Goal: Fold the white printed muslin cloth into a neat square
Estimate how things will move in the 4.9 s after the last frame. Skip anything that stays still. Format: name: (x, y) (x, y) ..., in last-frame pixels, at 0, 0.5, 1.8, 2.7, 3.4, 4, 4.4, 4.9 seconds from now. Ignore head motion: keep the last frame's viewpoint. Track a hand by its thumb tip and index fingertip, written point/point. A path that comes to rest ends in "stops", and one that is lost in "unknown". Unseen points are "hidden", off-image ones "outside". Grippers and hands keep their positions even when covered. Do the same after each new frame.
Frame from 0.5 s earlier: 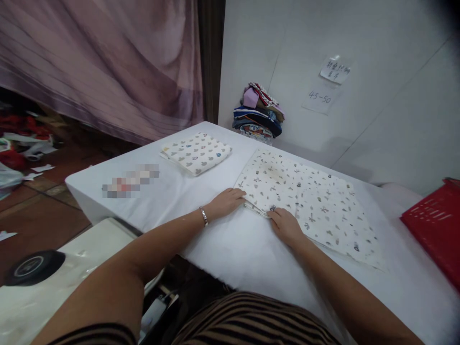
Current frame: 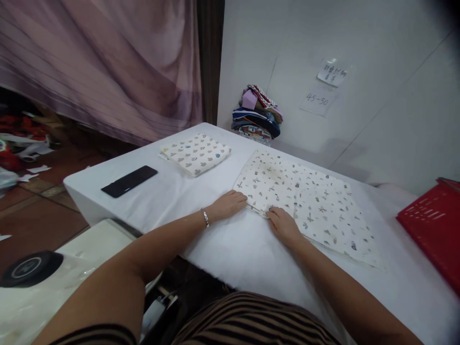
white muslin cloth with small animal and plant print: (303, 199) (302, 199) (290, 191) (284, 190) (285, 191) (285, 190) (284, 190) (289, 193)
left hand: (243, 206)/(245, 208) (249, 210)/(250, 206) (252, 210)/(256, 210) (261, 213)/(261, 211) (263, 214)/(261, 210) (261, 213)/(260, 210) (262, 213)/(261, 210) (264, 215)/(263, 213)
right hand: (272, 219)/(266, 215) (274, 218)/(264, 212) (265, 215)/(261, 213) (381, 264)/(372, 255) (379, 260)/(384, 269) (380, 258)/(387, 269) (375, 258)/(385, 270) (389, 268)/(390, 272)

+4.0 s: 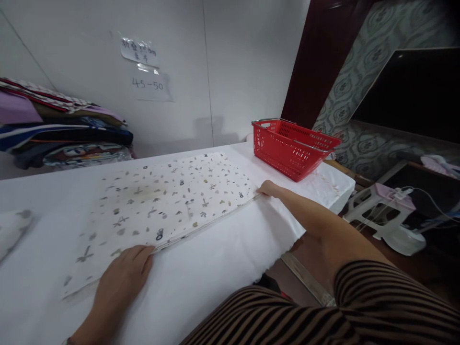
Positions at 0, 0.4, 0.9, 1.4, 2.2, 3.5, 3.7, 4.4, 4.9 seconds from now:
white muslin cloth with small animal and plant print: (170, 203) (169, 204) (175, 204) (179, 200) (189, 196) (192, 195) (191, 194) (182, 201) (182, 201)
left hand: (150, 256)/(153, 250) (151, 256)/(153, 250) (154, 256)/(158, 250) (201, 230)/(199, 227) (245, 201)/(248, 204) (251, 201)/(253, 202) (251, 201)/(252, 203) (249, 206)/(251, 206) (216, 230)/(224, 219)
right hand: (258, 193)/(262, 196) (257, 195)/(263, 197) (263, 194)/(265, 195) (261, 195)/(259, 195) (259, 195)/(256, 198) (261, 197)/(259, 199) (261, 198)/(259, 199) (252, 197)/(247, 193) (253, 202)/(249, 195)

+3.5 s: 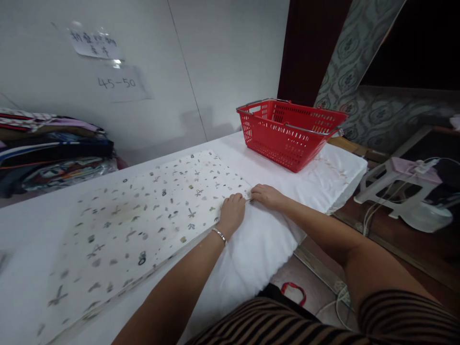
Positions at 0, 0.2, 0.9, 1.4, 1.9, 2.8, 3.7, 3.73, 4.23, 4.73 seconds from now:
white muslin cloth with small animal and plant print: (156, 219) (156, 218) (147, 227) (147, 227) (147, 227) (140, 230) (145, 236) (144, 236) (142, 239) (138, 236)
left hand: (242, 204)/(245, 205) (242, 205)/(244, 206) (241, 210)/(244, 209) (202, 246)/(211, 232) outside/(50, 344) (55, 326)/(46, 339) (44, 340)/outside (45, 340)/outside (48, 338)/outside (36, 333)/outside
right hand: (253, 199)/(252, 200) (254, 199)/(253, 200) (244, 199)/(238, 195) (246, 204)/(242, 195) (248, 203)/(243, 195) (238, 208)/(236, 199) (102, 316)/(97, 313) (91, 323)/(87, 320) outside outside/(56, 339)

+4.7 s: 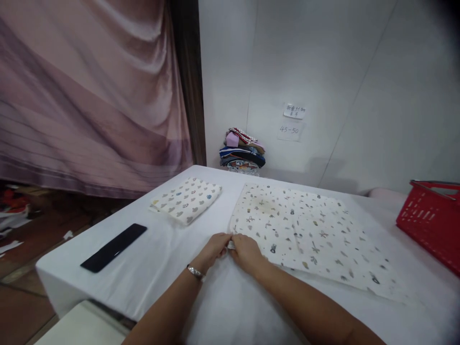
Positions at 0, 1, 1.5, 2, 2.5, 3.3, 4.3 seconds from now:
white muslin cloth with small animal and plant print: (305, 231) (302, 221) (307, 215) (318, 227) (341, 239) (337, 238) (338, 230)
right hand: (233, 250)/(231, 244) (246, 233)/(250, 230) (256, 227)/(260, 222) (310, 228)/(307, 221) (398, 280)/(392, 275) (412, 291)/(412, 293) (413, 278)/(422, 286)

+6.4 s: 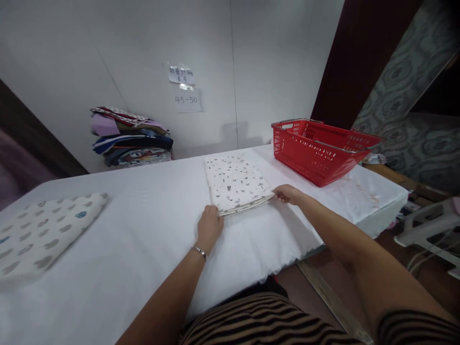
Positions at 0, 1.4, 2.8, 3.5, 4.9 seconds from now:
white muslin cloth with small animal and plant print: (236, 182) (217, 199) (204, 206) (206, 210) (203, 211)
left hand: (218, 216)/(218, 212) (162, 214)/(164, 213) (182, 251)/(190, 255) (191, 250)/(199, 261) (195, 254)/(202, 249)

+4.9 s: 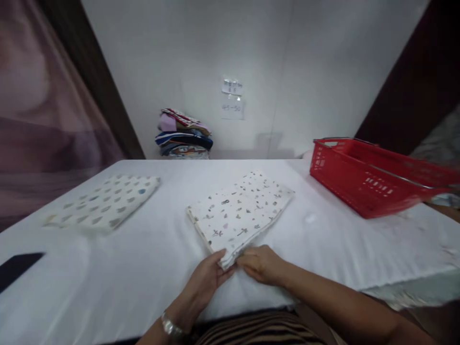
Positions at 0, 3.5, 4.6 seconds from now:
white muslin cloth with small animal and plant print: (239, 212) (238, 196) (236, 191)
right hand: (245, 259)/(242, 264) (286, 202)/(286, 202) (261, 209)/(258, 210)

